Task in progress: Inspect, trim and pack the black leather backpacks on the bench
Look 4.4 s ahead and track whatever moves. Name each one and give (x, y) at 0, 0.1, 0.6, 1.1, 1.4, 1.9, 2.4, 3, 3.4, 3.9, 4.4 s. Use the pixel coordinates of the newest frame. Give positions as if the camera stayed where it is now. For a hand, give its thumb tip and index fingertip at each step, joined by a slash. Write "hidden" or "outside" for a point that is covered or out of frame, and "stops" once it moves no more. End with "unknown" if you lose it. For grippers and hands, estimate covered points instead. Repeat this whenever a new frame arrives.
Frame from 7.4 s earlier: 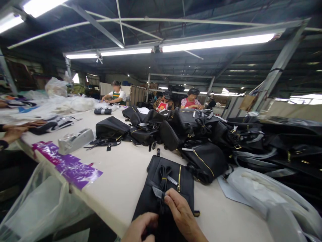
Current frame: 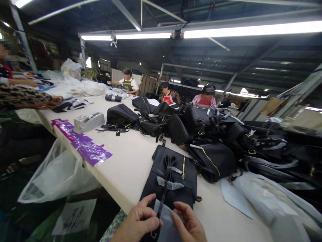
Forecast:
translucent white wrapping sheet: (166, 222) (164, 216) (162, 216) (156, 222) (155, 224) (155, 226) (151, 234) (154, 228) (153, 232) (152, 225) (155, 216)
left hand: (160, 222)/(162, 227) (162, 224)/(163, 230) (161, 226)/(153, 235) (152, 241)/(148, 207) (153, 238)/(150, 225) (144, 241)/(153, 234) outside/(130, 241) (147, 234)/(153, 234) (153, 209)/(158, 227) (159, 211)/(158, 227) (159, 220)/(158, 219)
right hand: (173, 210)/(173, 204) (171, 207)/(171, 201) (163, 215)/(157, 217) (160, 209)/(157, 208) (158, 209)/(158, 206) (154, 207)/(158, 196) (155, 204)/(156, 197) (155, 207)/(157, 196) (155, 207)/(155, 197) (166, 210)/(156, 203) (159, 206)/(159, 220)

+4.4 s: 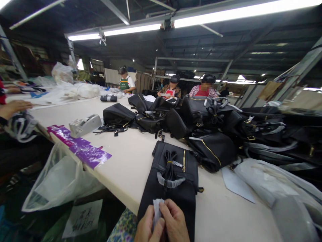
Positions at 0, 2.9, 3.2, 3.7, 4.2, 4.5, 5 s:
translucent white wrapping sheet: (157, 212) (162, 221) (162, 212) (160, 211) (159, 224) (159, 217) (156, 222)
left hand: (162, 215)/(161, 214) (169, 210)/(166, 221) (165, 211)/(165, 226) (162, 214)/(162, 211) (162, 214)/(162, 218) (163, 216)/(159, 211) (158, 213)/(152, 217)

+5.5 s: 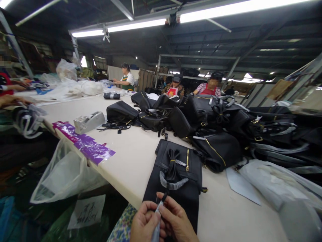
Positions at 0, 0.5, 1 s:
translucent white wrapping sheet: (157, 222) (159, 213) (160, 213)
left hand: (161, 210)/(157, 210) (160, 214)/(160, 215) (162, 214)/(163, 217)
right hand: (160, 205)/(157, 196) (174, 200)/(165, 207) (163, 207)/(165, 212)

